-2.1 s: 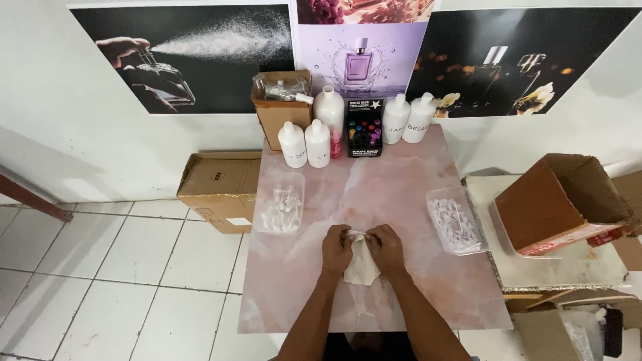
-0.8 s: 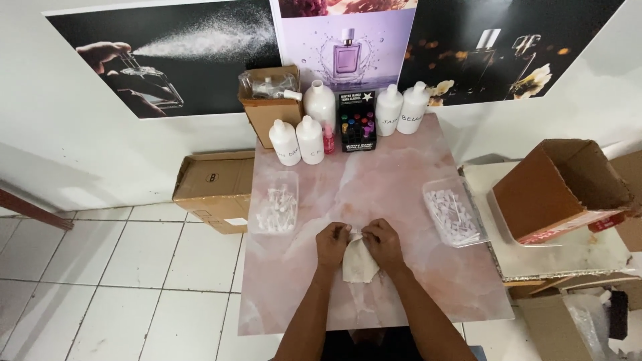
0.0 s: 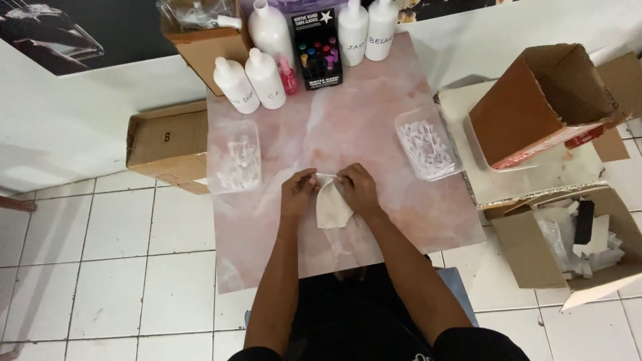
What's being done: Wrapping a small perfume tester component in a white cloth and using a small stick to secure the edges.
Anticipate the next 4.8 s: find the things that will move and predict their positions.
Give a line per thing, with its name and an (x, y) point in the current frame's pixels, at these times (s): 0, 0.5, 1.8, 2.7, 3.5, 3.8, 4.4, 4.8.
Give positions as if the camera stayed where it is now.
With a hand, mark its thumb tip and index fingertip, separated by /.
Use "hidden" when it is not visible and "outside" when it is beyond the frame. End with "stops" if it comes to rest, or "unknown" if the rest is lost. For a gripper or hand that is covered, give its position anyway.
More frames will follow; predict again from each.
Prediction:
left hand: (313, 181)/(315, 170) (314, 168)/(319, 182) (312, 169)/(319, 181) (318, 172)/(323, 181) (313, 170)/(322, 178) (311, 163)/(327, 190) (321, 172)/(323, 186) (323, 184)/(323, 170)
right hand: (339, 175)/(338, 176) (334, 176)/(334, 180) (333, 179)/(330, 180) stops

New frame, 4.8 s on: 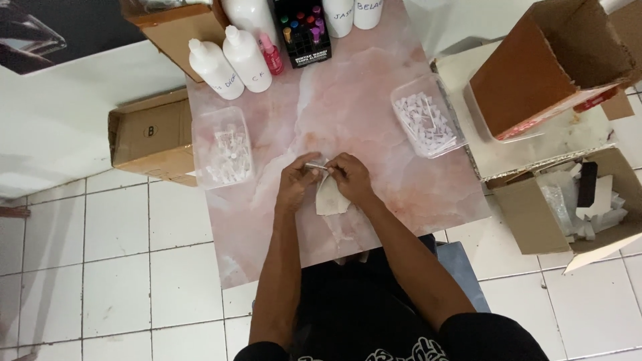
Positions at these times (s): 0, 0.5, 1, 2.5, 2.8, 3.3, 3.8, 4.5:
white cotton swab stick: (317, 166) (323, 170) (319, 166) (321, 162) (318, 166) (320, 160) (330, 152) (320, 159)
left hand: (319, 170)/(318, 155) (316, 158)/(320, 170) (314, 169)/(316, 158) (308, 167)/(302, 159) (313, 172)/(312, 164) stops
right hand: (329, 165)/(326, 168) (329, 167)/(325, 169) (329, 164)/(327, 167) (335, 160)/(331, 160) (329, 159)/(326, 163) (332, 154)/(329, 157) (323, 157)/(324, 155) (322, 168)/(325, 143)

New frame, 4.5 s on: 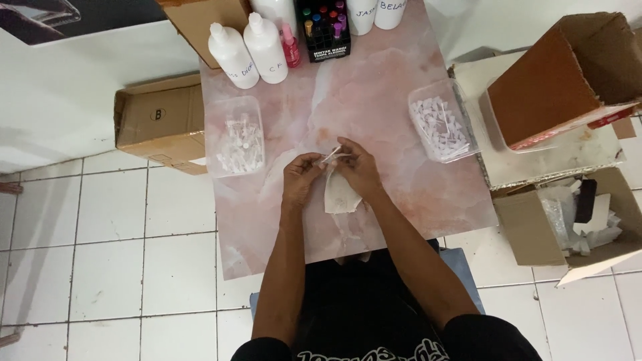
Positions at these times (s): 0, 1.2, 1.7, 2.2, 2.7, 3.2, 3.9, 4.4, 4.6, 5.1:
white cloth: (340, 194) (340, 194) (340, 194) (340, 194) (335, 192) (335, 171) (335, 165) (334, 180) (335, 188) (337, 195)
white cotton swab stick: (332, 153) (330, 165) (336, 157) (365, 147) (366, 153) stops
left hand: (326, 164)/(320, 155) (333, 169)/(330, 158) (325, 163)/(326, 155) (324, 160)/(318, 151) (326, 163)/(320, 153) (331, 166)/(327, 156) (332, 167)/(329, 159) (326, 159)/(322, 149) (329, 161)/(322, 150) (322, 147)/(311, 137)
right hand: (333, 163)/(338, 138) (345, 163)/(340, 165) (349, 152)/(343, 154) (378, 148)/(375, 146) (332, 189)/(328, 174) (336, 168)/(335, 157) (337, 163)/(335, 153) (332, 203)/(332, 189) (331, 206)/(334, 194) (350, 194)/(348, 190)

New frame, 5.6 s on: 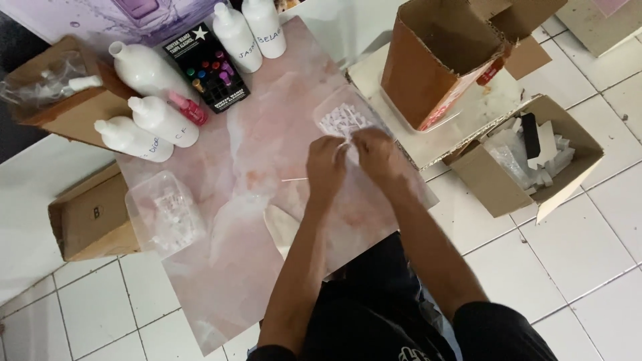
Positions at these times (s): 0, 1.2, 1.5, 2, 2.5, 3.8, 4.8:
small white sprayer cap: hidden hidden hidden hidden (355, 133) (289, 221) (282, 223)
left hand: (348, 142)/(346, 140) (355, 146)/(354, 148) (354, 151)/(354, 148) (352, 146)/(353, 141) (347, 140)/(350, 140) (288, 224)/(290, 225) (280, 226)/(284, 227)
right hand: (354, 139)/(352, 139) (359, 136)/(357, 140) (360, 144)/(357, 144) (361, 143)/(359, 144) (358, 135)/(354, 129) (293, 219)/(287, 218) (280, 222)/(276, 219)

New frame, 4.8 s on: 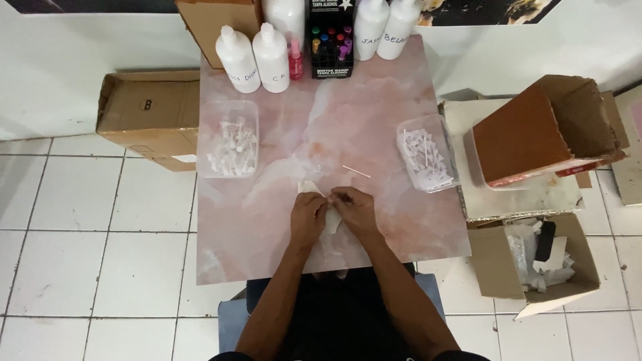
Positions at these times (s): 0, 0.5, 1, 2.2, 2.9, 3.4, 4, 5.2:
small white sprayer cap: (331, 199) (336, 168) (326, 161) hidden (319, 167) (319, 165) (319, 166) (324, 162)
left hand: (326, 201)/(329, 204) (316, 183)/(305, 169) (322, 170)/(316, 162) stops
right hand: (331, 197)/(330, 193) (337, 169)/(339, 162) (326, 158)/(325, 153) (322, 162)/(319, 159) (320, 164)/(318, 165) (321, 165)/(318, 166) (321, 166)/(320, 169) (321, 166)/(322, 154)

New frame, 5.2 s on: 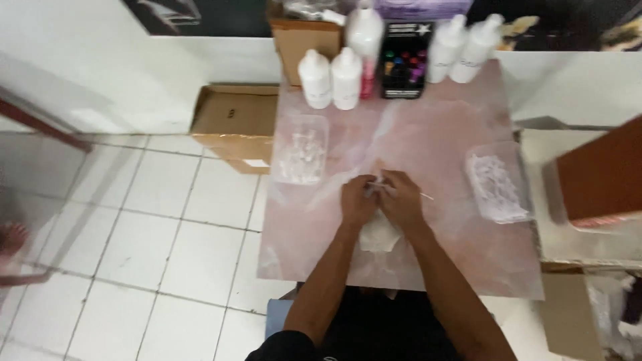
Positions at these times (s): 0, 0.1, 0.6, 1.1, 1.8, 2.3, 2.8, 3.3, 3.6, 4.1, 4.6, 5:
small clear perfume tester vial: (375, 186) (375, 183) (338, 178) (303, 163) hidden hidden hidden hidden hidden hidden hidden hidden
small white sprayer cap: (381, 182) (381, 179) (344, 177) hidden hidden hidden hidden hidden hidden hidden hidden hidden
left hand: (376, 192)/(374, 180) (380, 190)/(376, 176) (345, 180)/(338, 169) (307, 167)/(303, 166) (305, 170)/(303, 163) (358, 199)/(360, 195) (395, 206)/(396, 207) outside outside outside outside outside
right hand: (379, 185)/(381, 173) (377, 186)/(381, 173) (351, 170)/(344, 166) (306, 160)/(300, 156) (310, 164)/(303, 158) (361, 198)/(361, 195) (399, 209)/(396, 207) outside outside outside (635, 177)/(635, 182) (629, 161)/(634, 170)

